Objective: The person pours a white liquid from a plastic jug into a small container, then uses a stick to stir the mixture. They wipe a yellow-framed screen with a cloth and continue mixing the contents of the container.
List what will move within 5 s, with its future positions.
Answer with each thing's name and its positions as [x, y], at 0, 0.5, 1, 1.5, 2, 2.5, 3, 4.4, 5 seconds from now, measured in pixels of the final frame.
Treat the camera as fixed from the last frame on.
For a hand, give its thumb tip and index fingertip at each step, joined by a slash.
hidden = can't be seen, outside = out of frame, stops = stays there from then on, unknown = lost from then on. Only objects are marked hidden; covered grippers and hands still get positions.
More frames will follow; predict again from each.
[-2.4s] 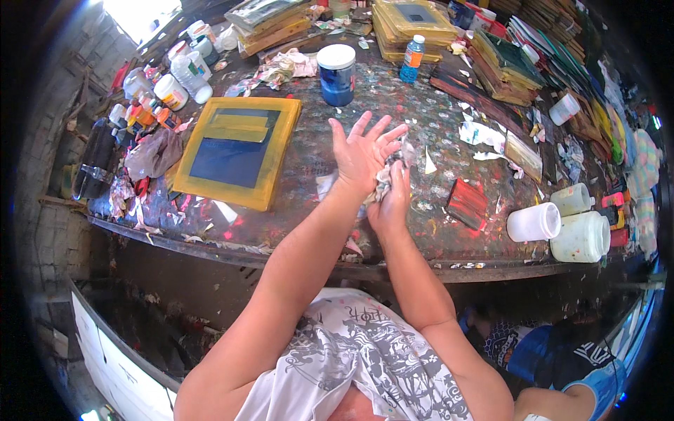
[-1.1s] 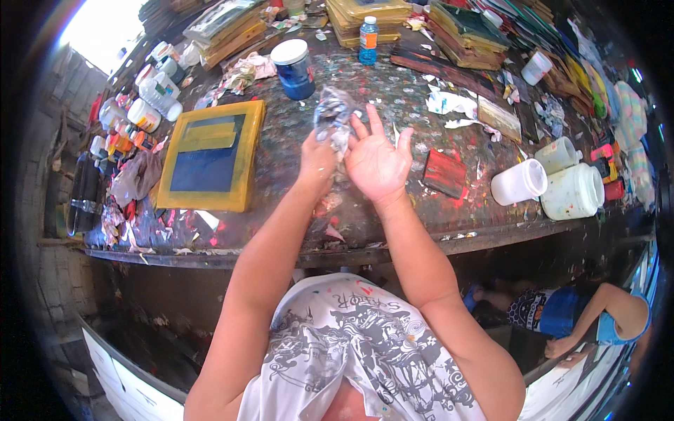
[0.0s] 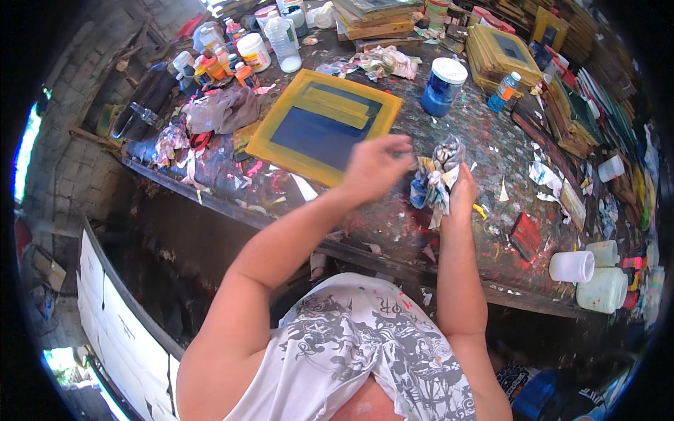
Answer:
crumpled ink-stained cloth: [437, 177] [365, 152] [318, 145] [452, 197] [397, 152] [336, 111] [365, 110] [349, 135] [376, 187]
yellow-framed printing screen: [324, 126] [328, 129] [357, 154] stops
left hand: [404, 160]/[402, 139] [267, 130]/[273, 129] [295, 185]/[301, 184] [250, 170]/[257, 164] [331, 154]/[356, 166] [329, 100]/[341, 94] [354, 124]/[369, 115] [340, 140]/[355, 120] [364, 189]/[387, 171]
right hand: [457, 160]/[449, 151] [374, 149]/[370, 132] [321, 161]/[319, 145] [461, 185]/[463, 177] [420, 154]/[424, 148] [369, 188]/[392, 167] [426, 223]/[435, 215] [421, 220]/[423, 217] [425, 224]/[426, 223]

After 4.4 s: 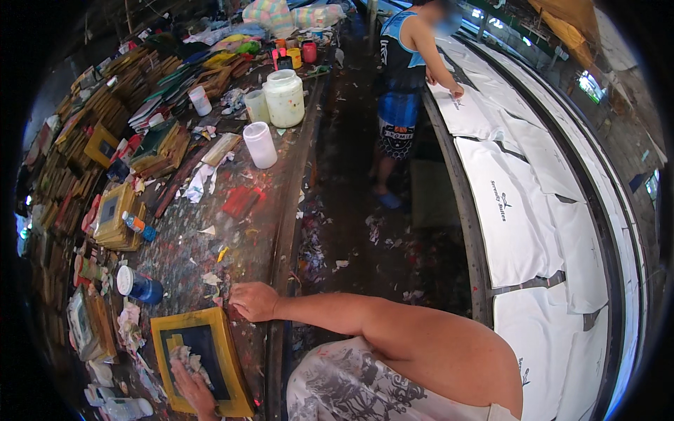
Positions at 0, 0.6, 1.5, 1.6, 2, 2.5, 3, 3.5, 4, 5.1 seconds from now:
crumpled ink-stained cloth: [190, 364] [223, 343] [230, 347] [218, 373] [164, 322] [233, 362] [202, 306] [217, 381] [211, 321] [210, 313]
yellow-framed printing screen: [200, 360] [200, 360] [200, 360] [200, 360] [200, 360] [200, 360] [200, 360] [200, 360] [204, 362] [165, 417]
left hand: [194, 371]/[177, 358] [226, 353]/[209, 334] [235, 363]/[218, 343] [225, 384]/[208, 367] [176, 326]/[158, 313] [240, 384]/[219, 361] [213, 306]/[187, 298] [191, 405]/[174, 408] [196, 401]/[193, 406] unknown
right hand: [236, 305]/[235, 303] [240, 301]/[239, 300] [239, 303]/[238, 301] [239, 304]/[239, 303] [241, 300]/[237, 296] [247, 299]/[244, 295] [244, 282]/[238, 278] [220, 396]/[196, 384] [193, 314]/[174, 306] [199, 309]/[188, 305]

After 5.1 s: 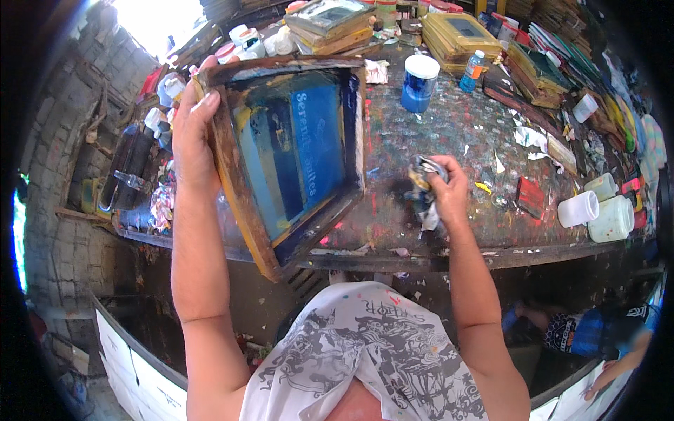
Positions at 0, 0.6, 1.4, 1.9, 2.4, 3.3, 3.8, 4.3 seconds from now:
crumpled ink-stained cloth: [425, 187] [308, 134] [429, 166] [463, 164] [496, 163] [326, 162] [446, 186] [470, 192]
yellow-framed printing screen: [290, 158] [295, 155] [261, 146] [417, 135] [233, 105] [138, 211] [214, 105] [333, 146]
white paper strip: hidden hidden hidden [315, 206] [315, 206] [315, 206] [427, 214] [460, 219]
left hand: [210, 91]/[219, 58] [267, 109]/[237, 60] [184, 144]/[177, 84] [285, 106]/[310, 79] [134, 112]/[135, 90] [73, 279]/[73, 267] [207, 163]/[170, 106] [372, 203]/[392, 182]
right hand: [428, 173]/[428, 159] [288, 159]/[283, 121] [457, 145]/[470, 129] [418, 130]/[403, 113] [520, 146]/[510, 123] [304, 167]/[301, 151] [448, 190]/[444, 172] [468, 197]/[474, 176]

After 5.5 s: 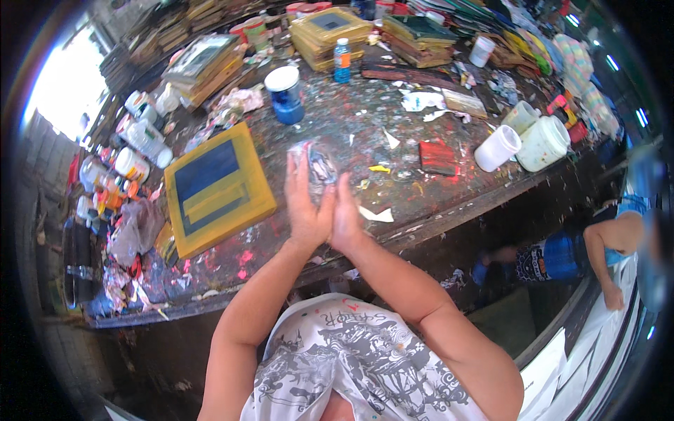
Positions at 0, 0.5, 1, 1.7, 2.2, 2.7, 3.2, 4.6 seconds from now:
crumpled ink-stained cloth: [316, 168] [234, 194] [233, 188] [268, 188] [263, 175] [294, 179] [292, 177] [294, 186]
left hand: [327, 187]/[307, 155] [234, 187]/[227, 185] [256, 209]/[249, 179] [266, 202]/[276, 183] [257, 159]/[257, 150] [290, 150]/[280, 159] [280, 163]/[275, 140] [418, 180]/[416, 138]
right hand: [341, 175]/[313, 172] [356, 229]/[345, 221] [340, 273]/[337, 263] [358, 303]/[358, 291] [429, 311]/[430, 300] [463, 306]/[464, 296] [454, 295]/[454, 284] [487, 206]/[485, 199]

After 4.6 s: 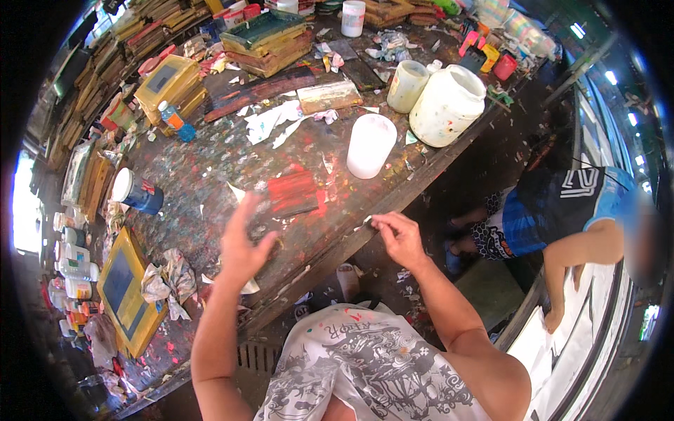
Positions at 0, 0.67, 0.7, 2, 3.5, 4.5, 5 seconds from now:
pinkish-white plastic jug: [371, 145] [381, 156] [383, 159] [194, 235] stops
small yellowish translucent container: [408, 86] [408, 86] [408, 86] [408, 86] [393, 73] [349, 152] [239, 269]
long thin stirring stick: [493, 99] [493, 99] [493, 99] [493, 99] [493, 99] [476, 96] [498, 100]
left hand: [274, 235]/[249, 192] [387, 174]/[361, 139] [385, 176]/[361, 139] [214, 235]/[185, 234] [390, 90]/[370, 58] [363, 175]/[323, 152] [271, 274]/[216, 264]
right hand: [380, 225]/[374, 218] [427, 214]/[425, 208] [428, 213]/[425, 207] [416, 213]/[414, 207] [456, 119]/[459, 109] [491, 112]/[488, 108] [503, 130]/[498, 122]

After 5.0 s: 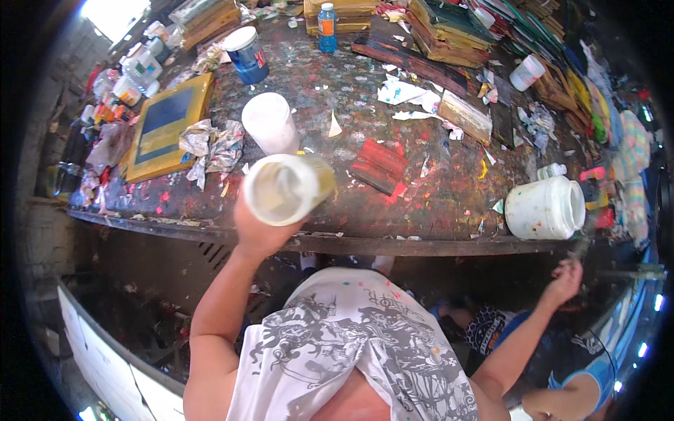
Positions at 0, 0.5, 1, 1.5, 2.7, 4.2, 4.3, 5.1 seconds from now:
pinkish-white plastic jug: [271, 124] [271, 124] [271, 124] [271, 124] [284, 130] [321, 123] stops
small yellowish translucent container: [288, 188] [240, 205] [326, 195] [355, 177] stops
long thin stirring stick: [582, 240] [409, 208] [412, 207] [458, 191] [455, 193] [462, 149] stops
red squeegee: [378, 166] [378, 166] [378, 166] [458, 78] [465, 95] stops
left hand: [307, 214]/[269, 167] [262, 229]/[231, 182] [332, 216]/[319, 168] [353, 206]/[341, 152] [278, 136]/[273, 88] [281, 112]/[334, 84] [283, 112]/[335, 83] [282, 116]/[333, 89]
right hand: [566, 265]/[568, 255] [467, 237]/[471, 235] [457, 234]/[465, 235] [481, 240]/[484, 243] [459, 253]/[463, 244] [440, 205]/[447, 194] stops

